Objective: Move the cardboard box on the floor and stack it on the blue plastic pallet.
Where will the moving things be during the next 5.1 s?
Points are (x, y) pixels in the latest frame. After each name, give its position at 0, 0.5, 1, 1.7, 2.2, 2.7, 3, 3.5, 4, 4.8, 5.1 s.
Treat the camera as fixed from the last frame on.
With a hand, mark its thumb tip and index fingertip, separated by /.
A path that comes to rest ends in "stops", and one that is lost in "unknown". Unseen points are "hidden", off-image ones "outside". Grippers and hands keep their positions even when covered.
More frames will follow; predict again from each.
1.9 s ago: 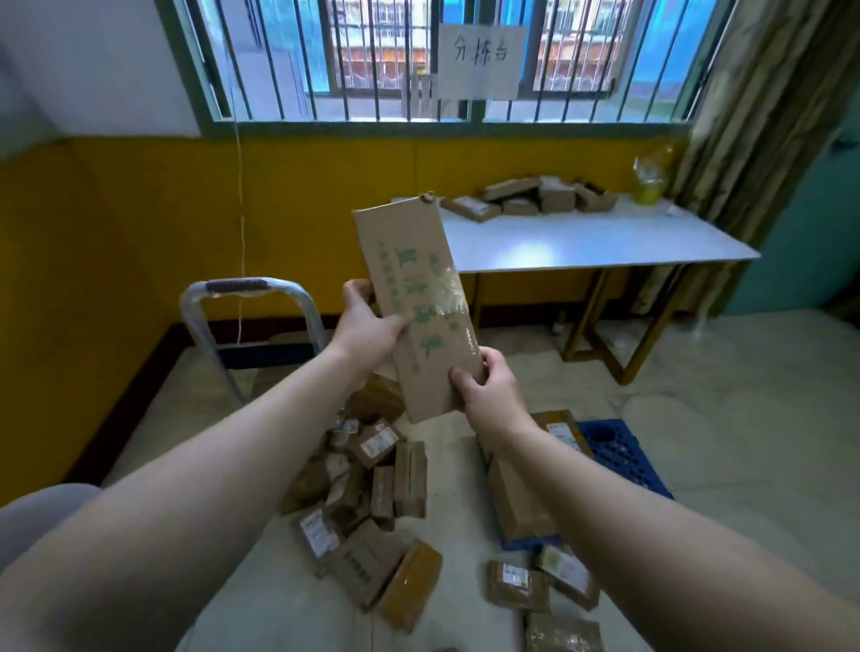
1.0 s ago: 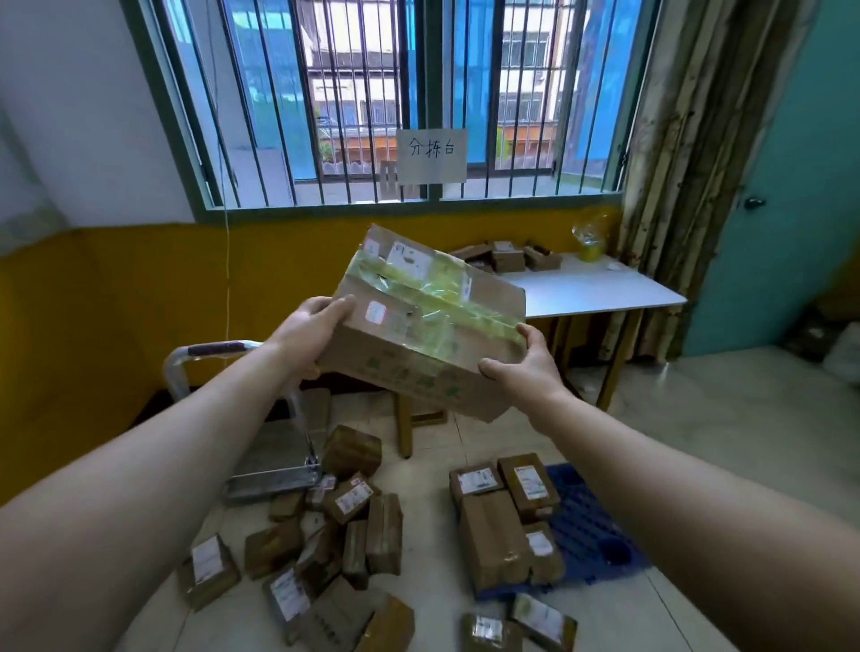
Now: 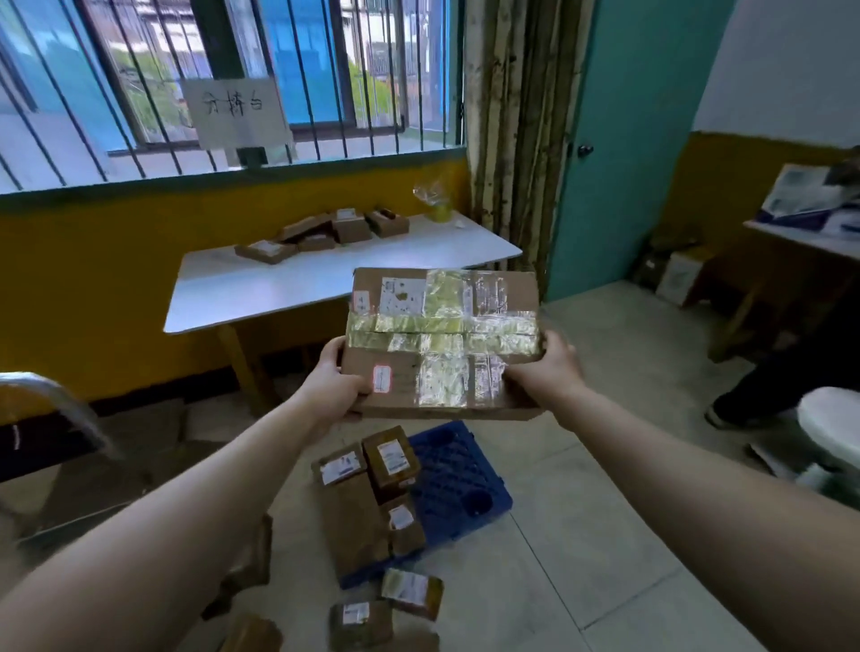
large cardboard box with yellow-green tape cross: (441, 341) (477, 316) (464, 328) (445, 417) (443, 433) (443, 441) stops
left hand: (371, 382)/(350, 336) (429, 344)/(408, 314) (432, 350)/(416, 336) (430, 436)/(418, 427) (429, 455)/(411, 444) (428, 440)/(411, 434) (423, 424)/(402, 415) (373, 408)/(334, 402) (164, 519)/(106, 510) outside (2, 551)/outside
right hand: (500, 365)/(533, 332) (525, 336)/(540, 309) (496, 336)/(509, 313) (469, 421)/(470, 402) (467, 438)/(466, 419) (461, 422)/(464, 414) (460, 391)/(463, 386) (419, 346)/(412, 336) (287, 416)/(287, 395) (144, 452)/(158, 432) (147, 473)/(169, 458)

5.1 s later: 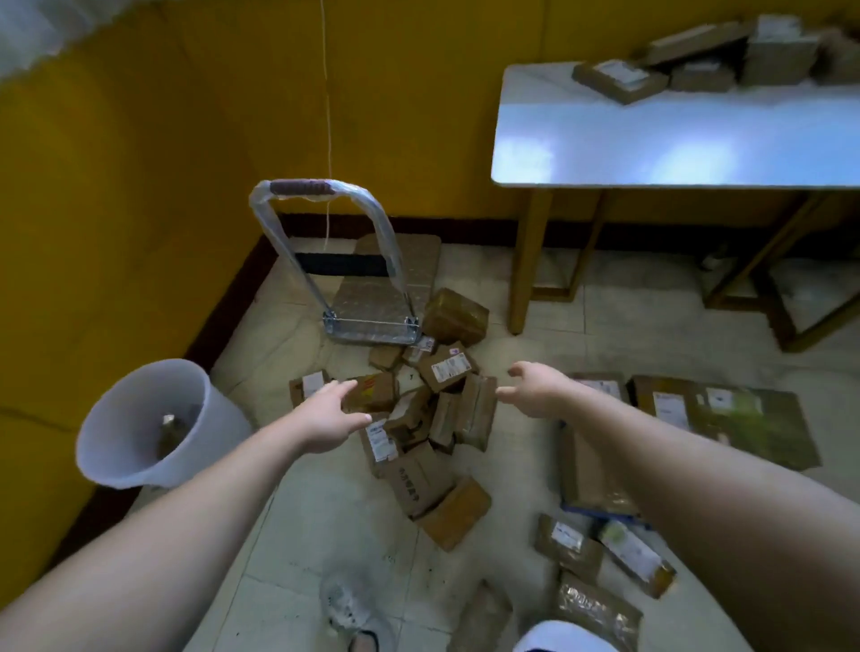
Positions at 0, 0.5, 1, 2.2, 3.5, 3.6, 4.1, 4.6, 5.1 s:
cardboard box with orange tape and white label: (454, 512) (454, 512) (458, 513) (532, 434) outside outside outside (742, 506) (737, 506)
left hand: (371, 413)/(353, 376) (390, 449)/(387, 427) (438, 511)/(427, 521) (472, 425)/(467, 379) outside outside (849, 515)/(796, 463) (722, 518)/(711, 505) (713, 521)/(694, 498)
right hand: (495, 386)/(507, 368) (455, 480)/(478, 468) (473, 498)/(489, 482) (586, 479)/(601, 478) outside outside outside (765, 525)/(773, 496) (753, 522)/(765, 499)

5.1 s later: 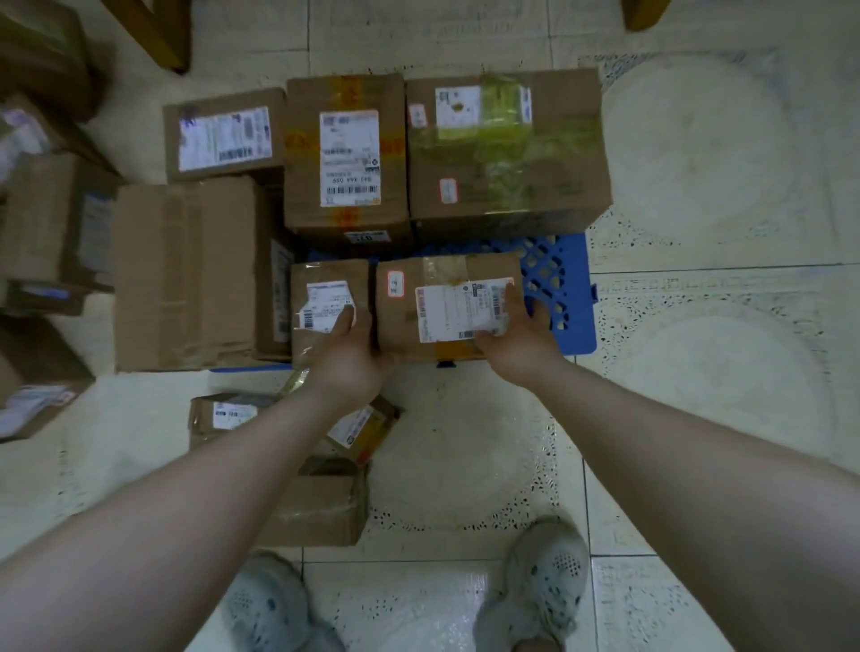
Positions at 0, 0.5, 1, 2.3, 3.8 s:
left hand: (394, 345)/(381, 307) outside unknown
right hand: (475, 327)/(508, 281) (249, 413)/(416, 264) unknown

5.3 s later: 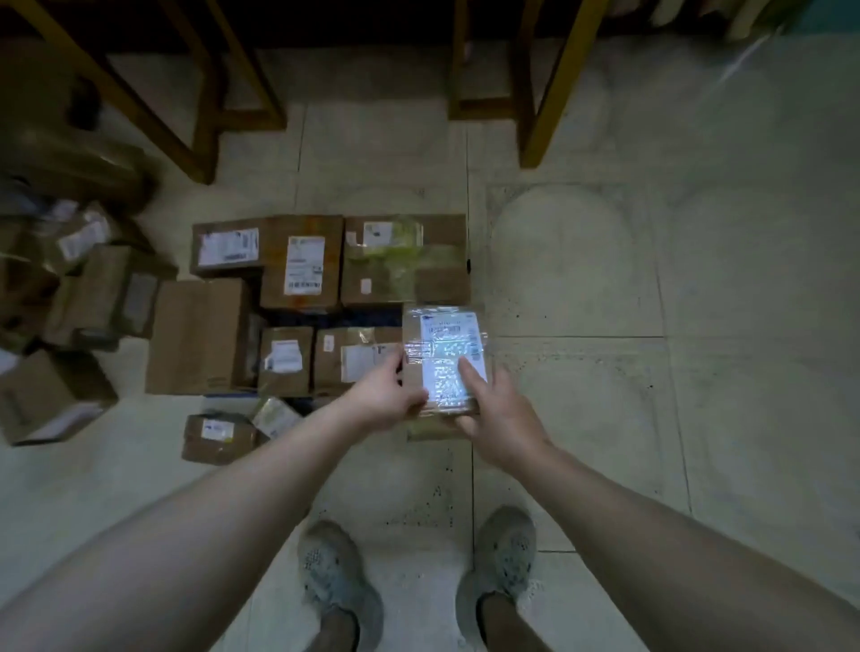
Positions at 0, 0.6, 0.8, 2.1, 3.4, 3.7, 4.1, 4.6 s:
small taped cardboard box with shipping label: (445, 360) (440, 351) (439, 355) (439, 343) stops
left hand: (428, 392)/(420, 345) (400, 381)/(393, 345) (400, 382)/(392, 346) (83, 480)/(65, 403) unknown
right hand: (449, 411)/(463, 349) (444, 389)/(452, 349) (441, 394)/(451, 353) (286, 456)/(337, 383) unknown

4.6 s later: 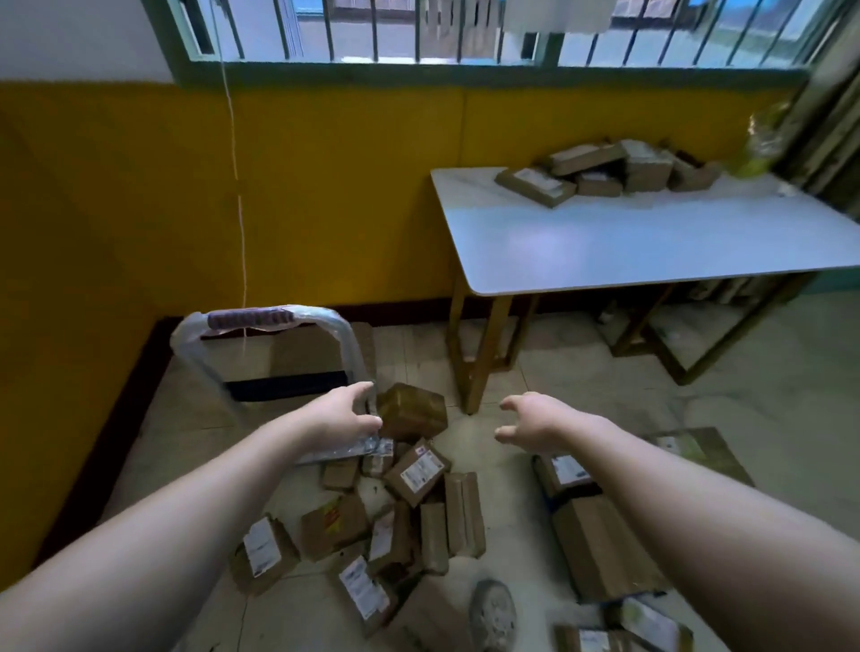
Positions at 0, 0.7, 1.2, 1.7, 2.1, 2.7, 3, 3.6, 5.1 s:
plain cardboard box with yellow tape strip: (411, 411) (411, 411) (414, 410) (418, 406) (434, 412) (446, 427) (513, 410) outside outside
left hand: (382, 418)/(371, 378) (410, 413)/(399, 396) (411, 408)/(407, 404) (408, 401)/(394, 400) (409, 410)/(394, 396) (365, 392)/(371, 415) (419, 456)/(423, 412) outside outside
right hand: (494, 430)/(498, 399) (449, 409)/(459, 400) (434, 415)/(443, 407) (434, 411)/(446, 413) (459, 409)/(476, 407) (526, 402)/(530, 433) (615, 458)/(631, 430) outside outside

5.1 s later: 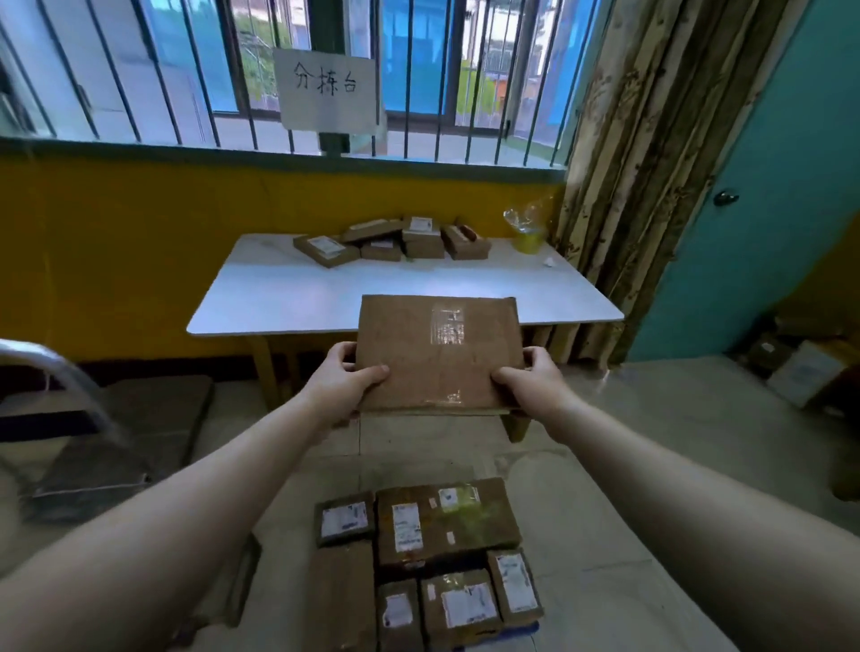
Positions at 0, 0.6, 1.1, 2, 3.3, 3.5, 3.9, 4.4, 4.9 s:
plain cardboard box with yellow tape strip: (439, 354) (412, 386) (478, 436) (479, 491) stops
oblong cardboard box with clear tape: outside outside outside outside outside outside outside outside (345, 647)
left hand: (387, 363)/(362, 344) (364, 387)/(343, 375) (455, 446)/(442, 435) (460, 506)/(441, 482) outside outside outside outside (290, 641)/(284, 623)
right hand: (490, 365)/(510, 355) (447, 398)/(466, 383) (506, 441)/(522, 409) (501, 497)/(509, 469) outside/(369, 648) outside outside outside (395, 625)/(424, 580)

